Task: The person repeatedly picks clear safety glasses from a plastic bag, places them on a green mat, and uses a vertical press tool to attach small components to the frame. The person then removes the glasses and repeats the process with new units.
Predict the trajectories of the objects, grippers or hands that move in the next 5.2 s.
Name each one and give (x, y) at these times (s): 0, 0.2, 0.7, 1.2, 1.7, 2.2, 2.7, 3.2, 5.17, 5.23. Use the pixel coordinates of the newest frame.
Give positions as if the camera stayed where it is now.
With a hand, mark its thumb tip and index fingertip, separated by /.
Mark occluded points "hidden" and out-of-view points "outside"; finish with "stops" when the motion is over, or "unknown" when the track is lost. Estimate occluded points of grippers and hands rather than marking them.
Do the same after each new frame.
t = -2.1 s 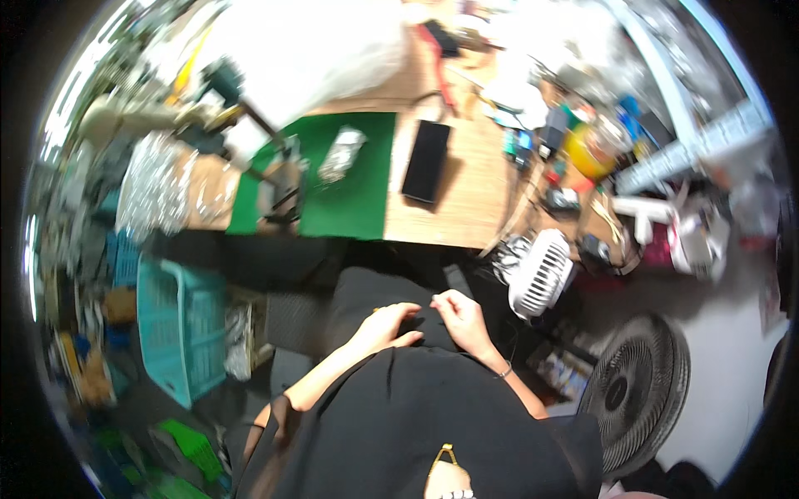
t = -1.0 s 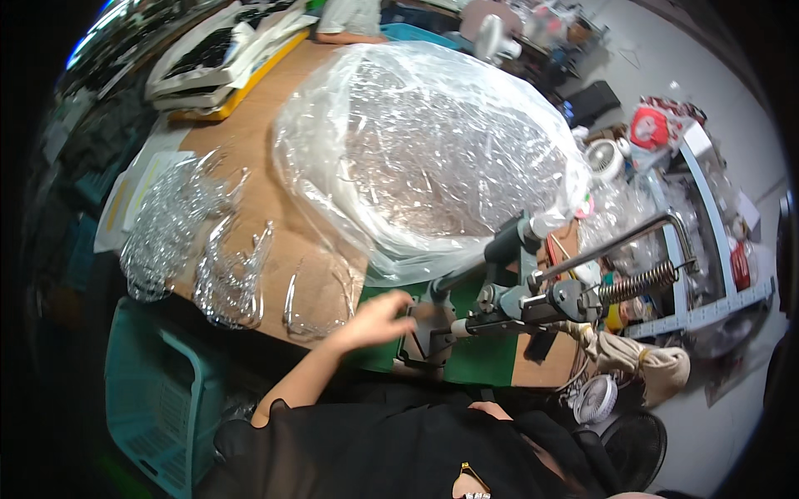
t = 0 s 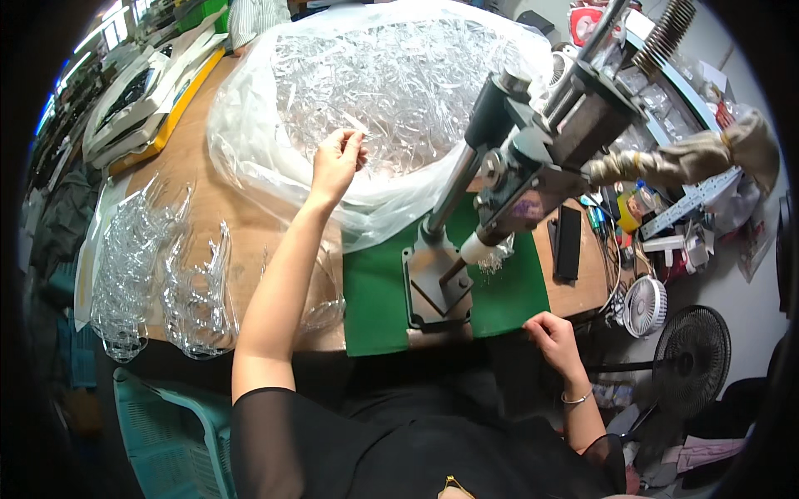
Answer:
clear plastic glasses frame: hidden hidden hidden (365, 153) (327, 295) (365, 258) (402, 291) (416, 311) (425, 308) (428, 308)
left hand: (357, 135)/(361, 139) (327, 127)/(332, 136) (378, 170)/(376, 155) (341, 157)/(349, 122) (300, 242)/(297, 235) (347, 302)/(344, 264) (452, 321)/(436, 276) (454, 338)/(433, 290) (472, 347)/(453, 295) (472, 348)/(455, 296)
right hand: (528, 324)/(528, 329) (484, 323)/(493, 324) (495, 296)/(497, 292) (492, 292)/(490, 279) (495, 285)/(497, 282) (486, 288)/(488, 285) (479, 293)/(484, 292) (469, 307)/(474, 303) (457, 320)/(459, 317) (457, 321)/(459, 318)

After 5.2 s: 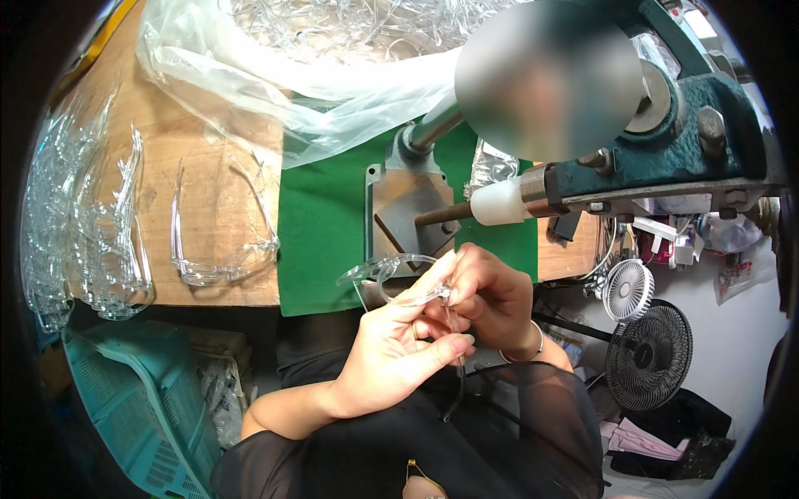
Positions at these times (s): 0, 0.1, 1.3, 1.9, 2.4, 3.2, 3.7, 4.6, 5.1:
clear plastic glasses frame: (399, 274) (403, 274) (447, 190) (414, 193) (307, 200) (326, 280) (386, 275) (403, 296) (419, 264)
cloth-wrapped press lever: hidden hidden hidden (768, 242) (768, 205) stops
left hand: (460, 345)/(443, 257) (461, 346)/(445, 258) (525, 241)/(451, 159) (523, 256)/(481, 161) (441, 286)/(444, 219) (290, 232)/(355, 229) (450, 316)/(455, 250) (448, 330)/(442, 249) (477, 304)/(464, 222)

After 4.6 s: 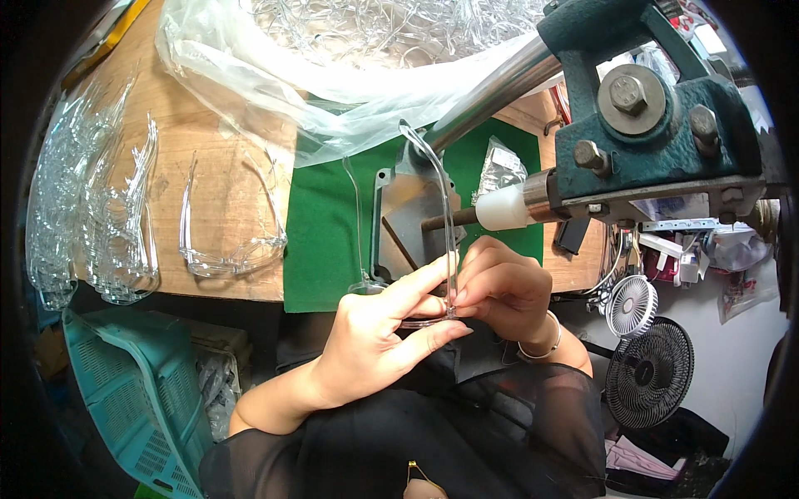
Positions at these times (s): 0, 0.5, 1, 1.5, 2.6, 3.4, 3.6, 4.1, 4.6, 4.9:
clear plastic glasses frame: (406, 299) (427, 269) (470, 218) (480, 232) (226, 239) stops
clear plastic glasses frame: hidden hidden hidden hidden hidden (339, 155) (357, 188) (388, 245) (416, 276) (401, 284)
cloth-wrapped press lever: (764, 218) (764, 218) (734, 314) (773, 242) (747, 216) stops
left hand: (448, 333)/(446, 252) (478, 308)/(467, 226) (530, 236)/(506, 178) (524, 247)/(502, 169) (354, 93)/(342, 76) (256, 107)/(308, 111) (357, 297)/(325, 179) (439, 303)/(423, 227) (459, 342)/(452, 257) (451, 347)/(443, 265)
right hand: (450, 313)/(457, 300) (578, 266)/(577, 246) (704, 465)/(739, 408) unknown

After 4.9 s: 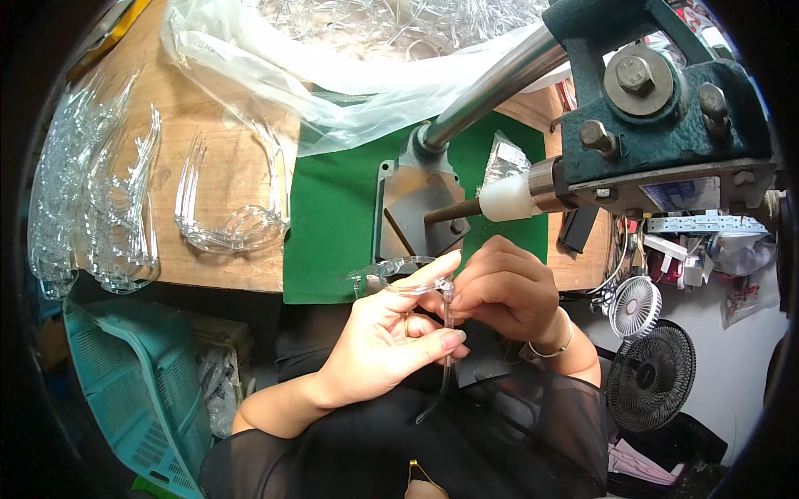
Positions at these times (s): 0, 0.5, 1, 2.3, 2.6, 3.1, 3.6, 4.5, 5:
clear plastic glasses frame: (402, 274) (408, 279) (408, 282) (412, 287) (414, 286) (418, 273) (474, 186) (402, 194) (426, 265)
cloth-wrapped press lever: (754, 216) (754, 216) (754, 216) (754, 216) (754, 216) (754, 216) (768, 255) hidden hidden
left hand: (452, 341)/(446, 256) (462, 345)/(456, 260) (457, 348)/(453, 263) (459, 355)/(451, 266) (467, 353)/(461, 267) (469, 345)/(453, 240) (535, 240)/(487, 155) (481, 299)/(486, 201) (420, 281)/(394, 276)
right hand: (448, 313)/(460, 300) (451, 310)/(460, 300) (457, 316)/(466, 304) (458, 318)/(468, 306) (459, 316)/(466, 304) (474, 299)/(481, 291) unknown

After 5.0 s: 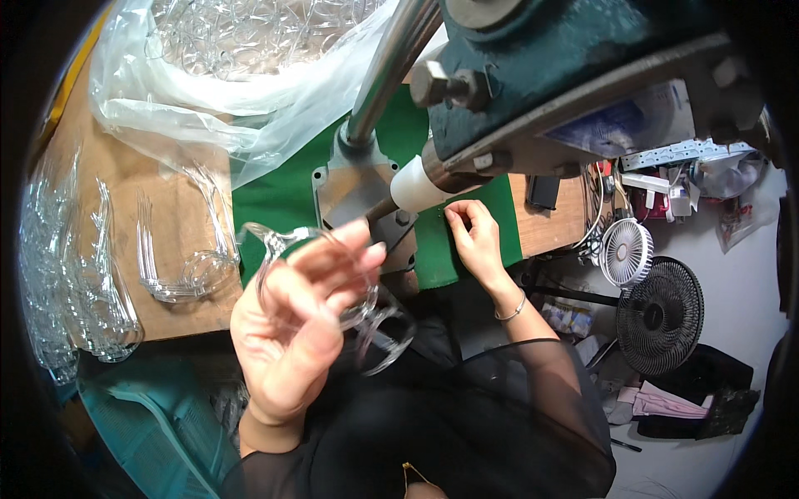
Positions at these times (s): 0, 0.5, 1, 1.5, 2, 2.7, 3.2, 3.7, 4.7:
clear plastic glasses frame: (337, 287) (323, 303) (352, 295) (353, 303) (358, 311) (407, 203) (405, 216) (213, 277) (190, 271)
left hand: (329, 308)/(311, 304) (277, 300)/(303, 227) (411, 318)/(382, 248) (409, 322)/(383, 250) (416, 332)/(391, 253) (458, 212)/(425, 141) (462, 215)/(421, 139) (232, 267)/(216, 243) (285, 60)/(270, 58)
right hand: (449, 214)/(451, 213) (441, 218)/(445, 214) (403, 292)/(413, 286) (398, 307)/(400, 290) (405, 313)/(407, 297) unknown

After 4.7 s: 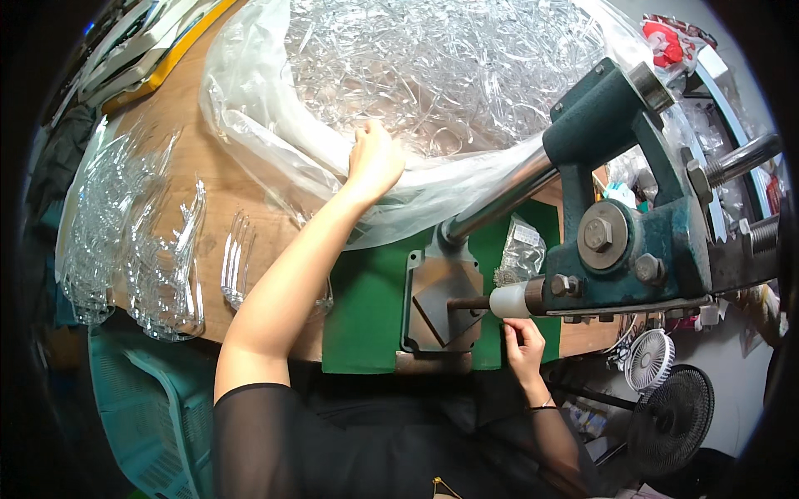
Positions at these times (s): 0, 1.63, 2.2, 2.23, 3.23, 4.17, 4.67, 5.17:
clear plastic glasses frame: hidden (360, 277) (441, 336) (438, 335) (426, 361) (434, 361) (439, 321) (488, 291)
cloth-wrapped press lever: hidden (766, 266) (766, 266) (766, 266) (766, 266) (766, 266) (766, 266) (747, 329)
left hand: (400, 142)/(385, 134) (305, 284)/(344, 259) (477, 385)/(475, 315) (478, 385)/(472, 316) (459, 419)/(462, 346) (476, 424)/(476, 347) (490, 387)/(471, 293) (530, 333)/(497, 260)
right hand: (508, 327)/(508, 322) (505, 313)/(507, 312) (500, 312)/(503, 311) (500, 311)/(504, 311) (461, 390)/(466, 382) (471, 387)/(476, 379) (535, 346)/(523, 327) unknown

